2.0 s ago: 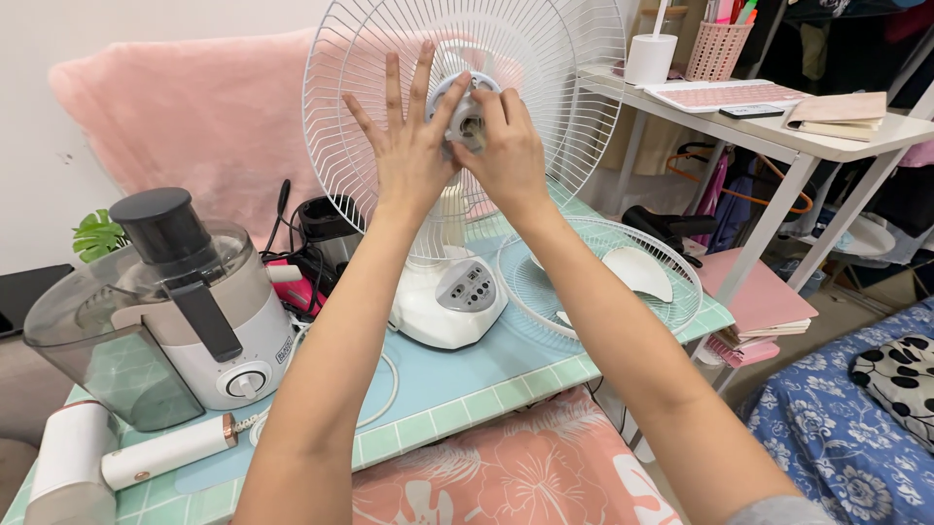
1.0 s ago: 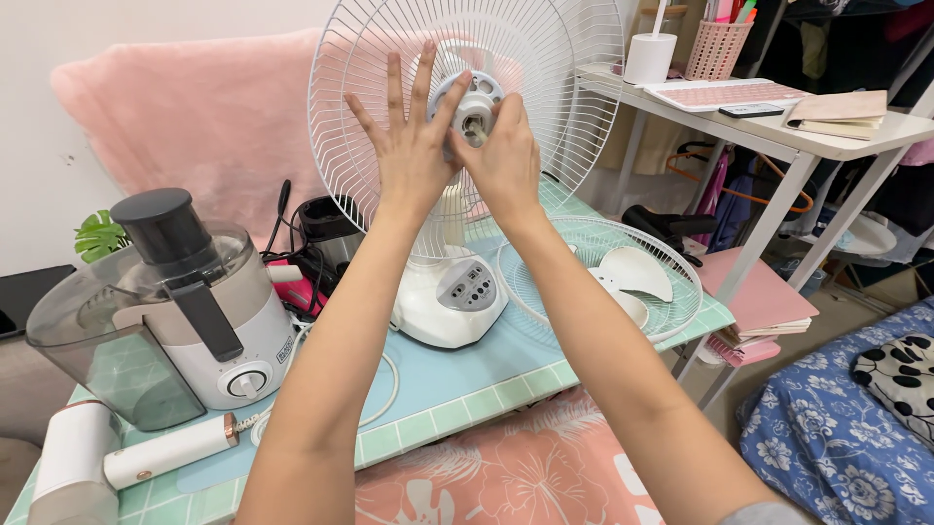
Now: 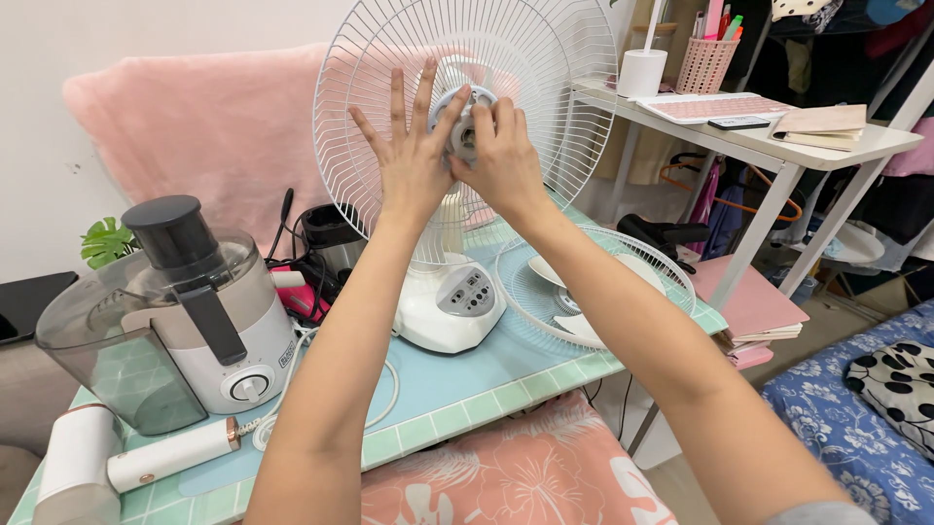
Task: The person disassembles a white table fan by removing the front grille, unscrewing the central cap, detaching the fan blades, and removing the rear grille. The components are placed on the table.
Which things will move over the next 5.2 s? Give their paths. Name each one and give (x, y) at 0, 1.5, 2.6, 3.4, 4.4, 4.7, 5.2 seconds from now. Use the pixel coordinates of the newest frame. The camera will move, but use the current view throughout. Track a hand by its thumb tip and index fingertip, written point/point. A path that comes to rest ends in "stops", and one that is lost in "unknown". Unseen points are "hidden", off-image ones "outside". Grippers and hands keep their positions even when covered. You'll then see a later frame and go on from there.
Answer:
left hand: (450, 152)/(470, 92) (471, 177)/(457, 86) stops
right hand: (457, 163)/(473, 112) (451, 127)/(476, 160) (449, 161)/(490, 131) (453, 148)/(485, 152) (460, 115)/(474, 155) (468, 111)/(470, 169) (481, 124)/(488, 164)

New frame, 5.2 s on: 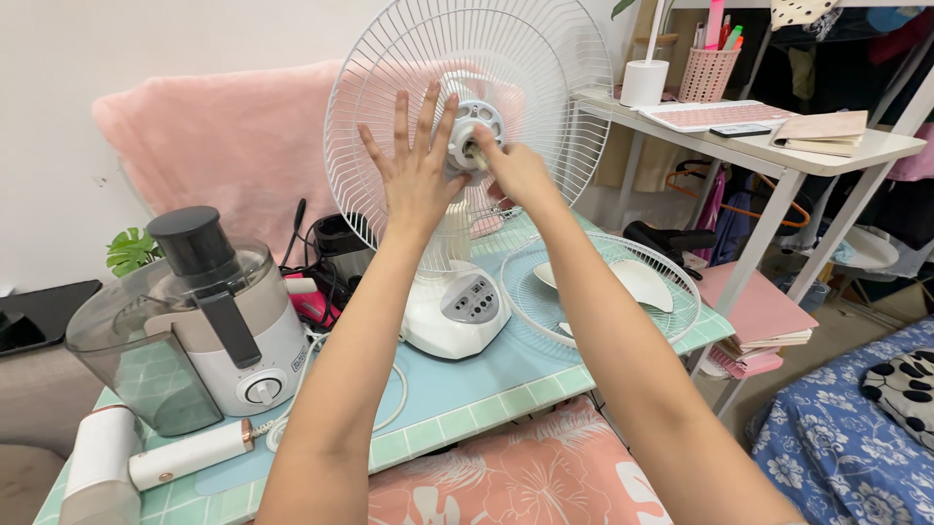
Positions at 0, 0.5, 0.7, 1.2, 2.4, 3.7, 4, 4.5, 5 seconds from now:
left hand: (470, 187)/(453, 99) (464, 184)/(453, 102) (464, 180)/(456, 101) (461, 169)/(457, 101) (466, 185)/(452, 100) (464, 181)/(451, 99) (467, 184)/(451, 105) (469, 228)/(484, 160) (549, 309)/(563, 253)
right hand: (483, 133)/(491, 171) (459, 173)/(476, 121) (461, 170)/(480, 126) (452, 163)/(486, 134) (463, 178)/(465, 125) (456, 171)/(483, 127) (468, 179)/(488, 130) (523, 217)/(545, 179) (587, 277)/(613, 246)

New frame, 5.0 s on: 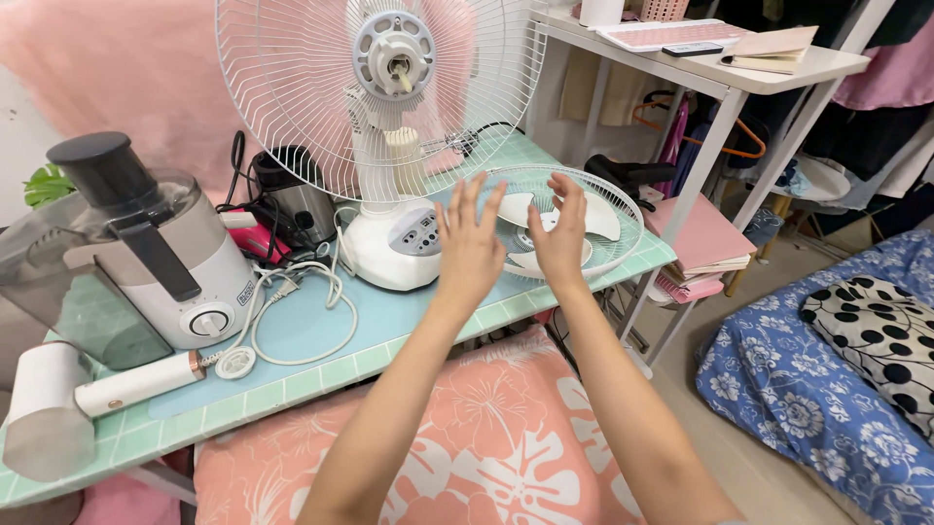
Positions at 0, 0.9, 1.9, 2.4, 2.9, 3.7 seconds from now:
white three-blade fan propeller: (552, 222) (549, 225) (577, 181) (556, 192) (494, 199) (504, 180)
left hand: (491, 241)/(501, 182) (596, 261)/(572, 237) (555, 195)/(553, 189) (498, 182)/(503, 185) (421, 190)/(441, 186) (405, 168)/(440, 180)
right hand: (530, 209)/(554, 176) (622, 231)/(616, 216) (601, 231)/(602, 223) (559, 216)/(593, 189) (478, 240)/(534, 182) (485, 228)/(520, 173)

